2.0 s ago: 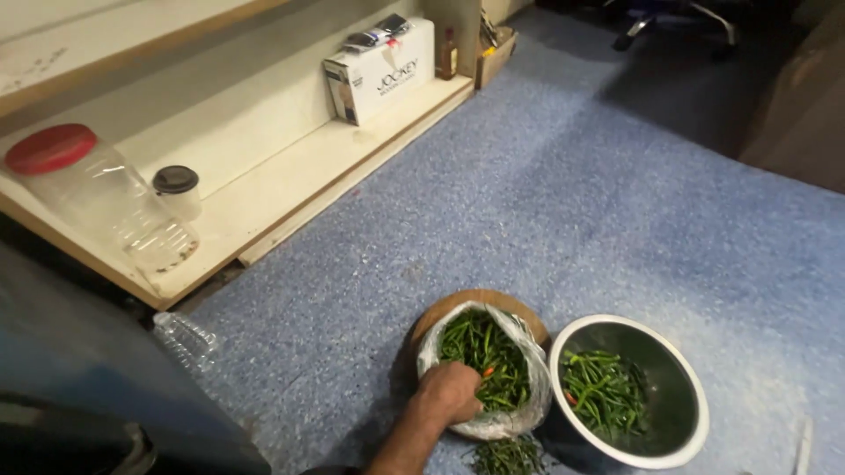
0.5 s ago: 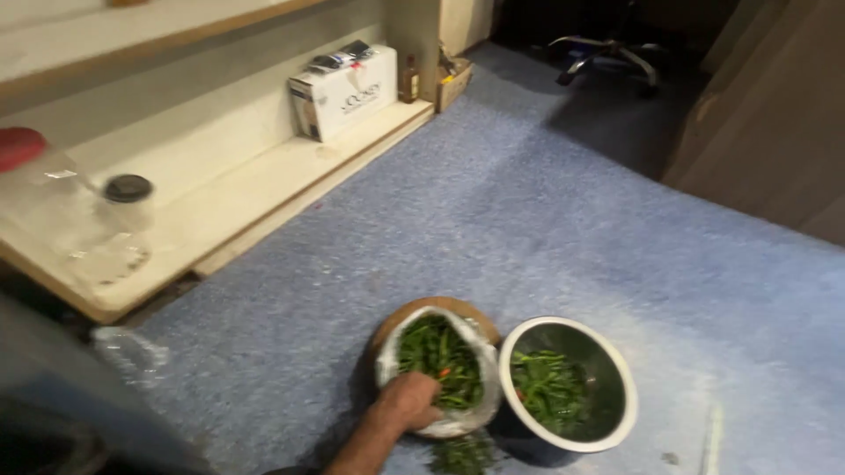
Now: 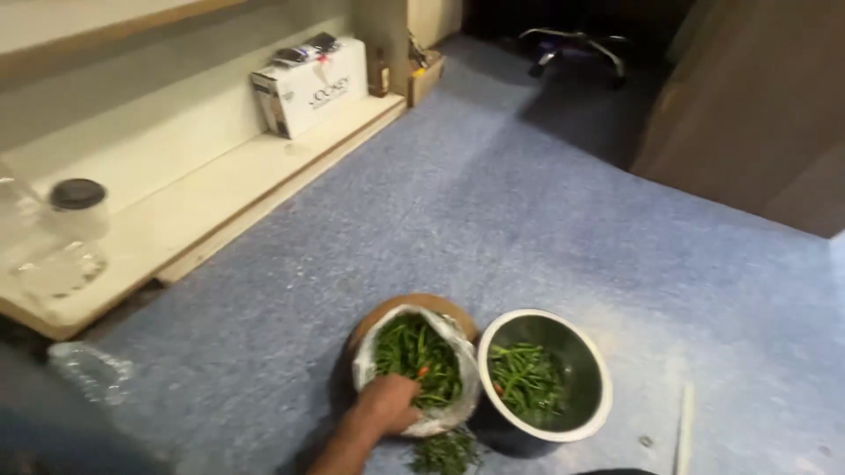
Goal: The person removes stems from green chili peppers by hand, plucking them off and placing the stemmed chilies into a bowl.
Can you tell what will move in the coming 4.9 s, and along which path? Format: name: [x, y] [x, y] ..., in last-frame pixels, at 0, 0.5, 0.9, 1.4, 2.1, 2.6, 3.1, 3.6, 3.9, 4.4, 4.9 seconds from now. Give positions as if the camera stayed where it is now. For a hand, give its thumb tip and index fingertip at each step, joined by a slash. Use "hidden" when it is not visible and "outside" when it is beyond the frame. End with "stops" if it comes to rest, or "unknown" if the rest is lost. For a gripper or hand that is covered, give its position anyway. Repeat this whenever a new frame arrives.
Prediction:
small handful of green chilies: hidden hidden hidden hidden [441, 404] [434, 378] [422, 378] [424, 385] [430, 387] [446, 386] [434, 384]
left hand: [421, 420]/[416, 406] [414, 414]/[412, 398] [397, 384]/[398, 380] [404, 400]/[403, 390] [413, 394]/[412, 380] [427, 384]/[431, 382] [413, 380]/[408, 366] [418, 370]/[415, 367] [424, 373]/[423, 371] [431, 380]/[433, 376] [423, 376]/[426, 380]

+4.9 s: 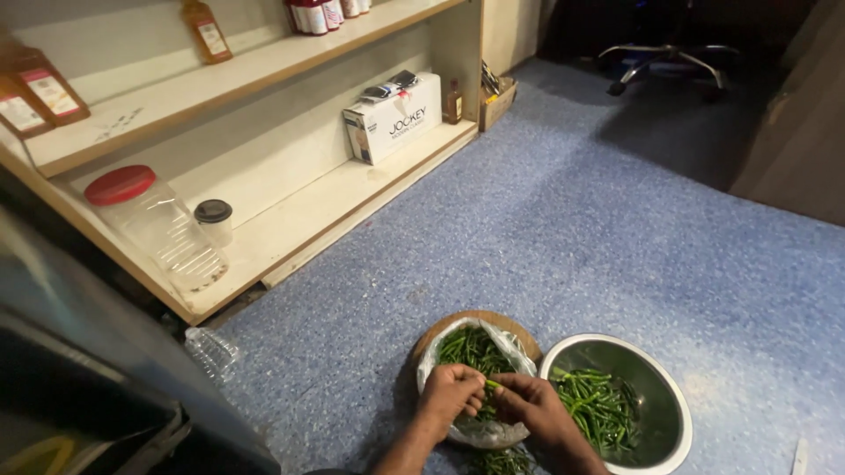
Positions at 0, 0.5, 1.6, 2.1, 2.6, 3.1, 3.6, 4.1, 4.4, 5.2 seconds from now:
small handful of green chilies: [492, 385] [501, 392] [504, 399] [498, 391] [498, 389] [496, 387] [519, 369] [627, 370] [614, 373] hidden
left hand: [482, 377]/[485, 381] [493, 392]/[491, 388] [495, 400]/[493, 398] [490, 391]/[489, 392] [490, 391]/[488, 390] [488, 387]/[490, 395] [492, 378]/[495, 384] [484, 374]/[484, 372] [489, 397]/[489, 395] [411, 361]/[411, 353]
right hand: [498, 389]/[487, 384] [503, 398]/[494, 391] [503, 402]/[498, 399] [498, 398]/[493, 393] [498, 395]/[498, 387] [500, 393]/[492, 386] [523, 371]/[513, 368] [618, 368]/[622, 356] [605, 368]/[612, 359] [501, 420]/[491, 391]

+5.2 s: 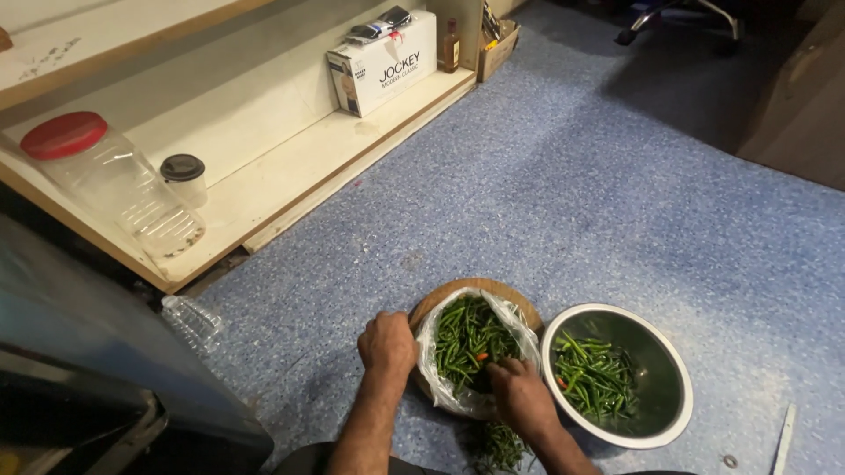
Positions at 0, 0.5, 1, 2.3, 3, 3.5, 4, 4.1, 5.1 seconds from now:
small handful of green chilies: hidden [507, 364] [500, 372] [490, 368] [509, 362] [503, 368] [507, 369] [504, 375] [505, 376]
left hand: [405, 336]/[406, 329] [487, 365]/[480, 334] [475, 356]/[470, 346] [488, 353]/[495, 357] [500, 363]/[506, 373] [498, 379]/[498, 385] [497, 376]/[494, 387] [498, 377]/[493, 383] [498, 375]/[501, 380]
right hand: [499, 395]/[489, 366] [507, 365]/[506, 354] [502, 374]/[501, 359] [494, 380]/[491, 364] [512, 360]/[506, 358] [508, 369]/[503, 361] [510, 369]/[504, 364] [507, 376]/[501, 370] [516, 373]/[510, 369]

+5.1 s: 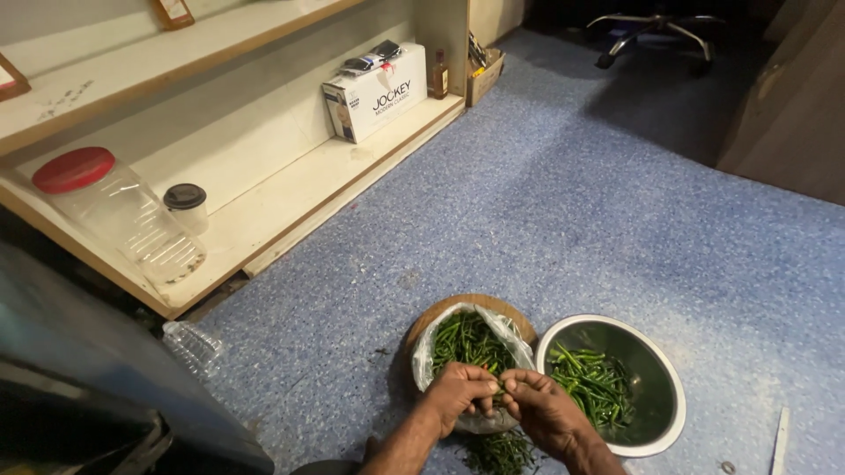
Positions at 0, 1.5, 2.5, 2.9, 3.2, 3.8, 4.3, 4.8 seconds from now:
right hand: [511, 383]/[505, 379] [503, 385]/[497, 381] [498, 397]/[494, 394] [503, 395]/[498, 387] [512, 383]/[508, 375] [507, 383]/[502, 373] [505, 386]/[507, 382] [504, 387]/[503, 383]

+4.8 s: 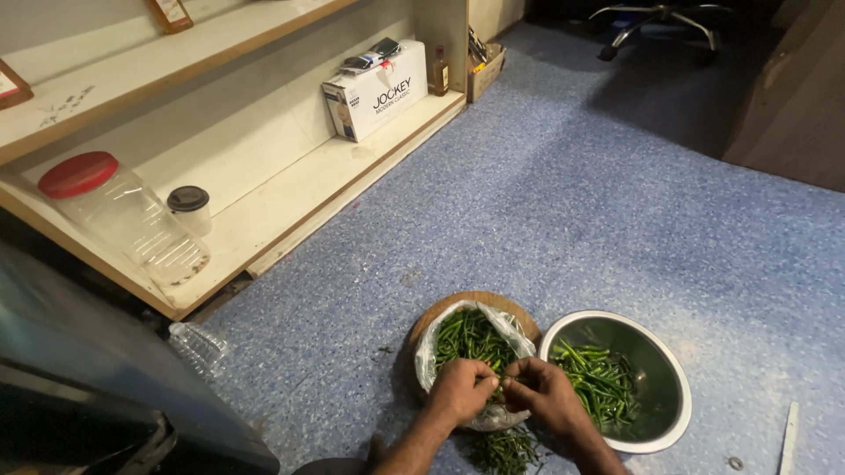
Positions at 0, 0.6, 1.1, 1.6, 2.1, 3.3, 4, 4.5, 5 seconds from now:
small handful of green chilies: [504, 381] [503, 384] [509, 378] [511, 375] [512, 369] [623, 342] hidden hidden hidden
left hand: [496, 381]/[494, 383] [499, 383]/[498, 388] [503, 376]/[504, 376] [505, 371]/[507, 371] [500, 366]/[499, 363] [484, 445]/[486, 444] [466, 398]/[466, 392] [473, 403]/[467, 393] [495, 378]/[499, 371]
right hand: [506, 384]/[505, 381] [510, 381]/[509, 380] [520, 376]/[518, 376] [524, 377]/[517, 372] [517, 370]/[515, 365] [631, 335]/[614, 340] [512, 384]/[512, 381] [494, 401]/[489, 368] [501, 379]/[502, 374]

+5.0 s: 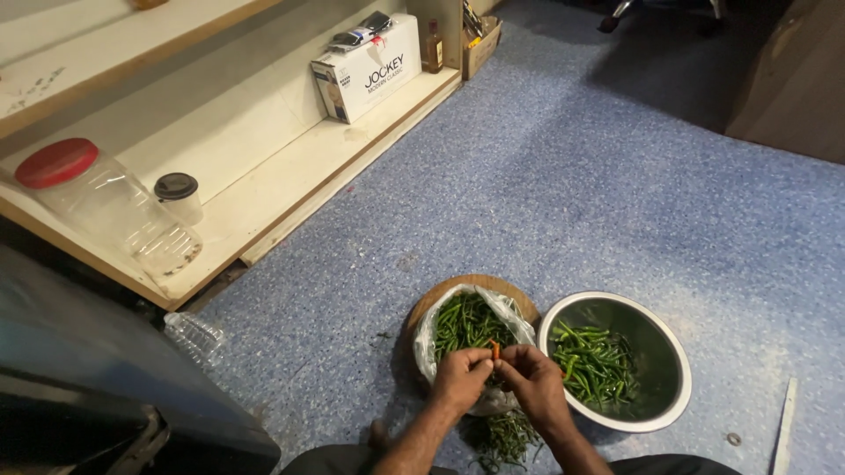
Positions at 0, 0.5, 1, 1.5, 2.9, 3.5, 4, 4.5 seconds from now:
orange-red chili pepper: [495, 351] [492, 347] hidden hidden [584, 355] stops
left hand: [492, 361]/[497, 354] [490, 357]/[488, 352] [490, 367]/[490, 359] [488, 369]/[484, 368] [440, 340]/[418, 358] [437, 352]/[435, 330] [422, 353]/[411, 324] [487, 392]/[486, 376]
right hand: [499, 362]/[500, 356] [505, 363]/[503, 351] [500, 368]/[499, 361] [497, 373]/[496, 370] [517, 379]/[519, 357] [516, 361]/[518, 362] [512, 381]/[518, 385] [516, 378]/[514, 375]

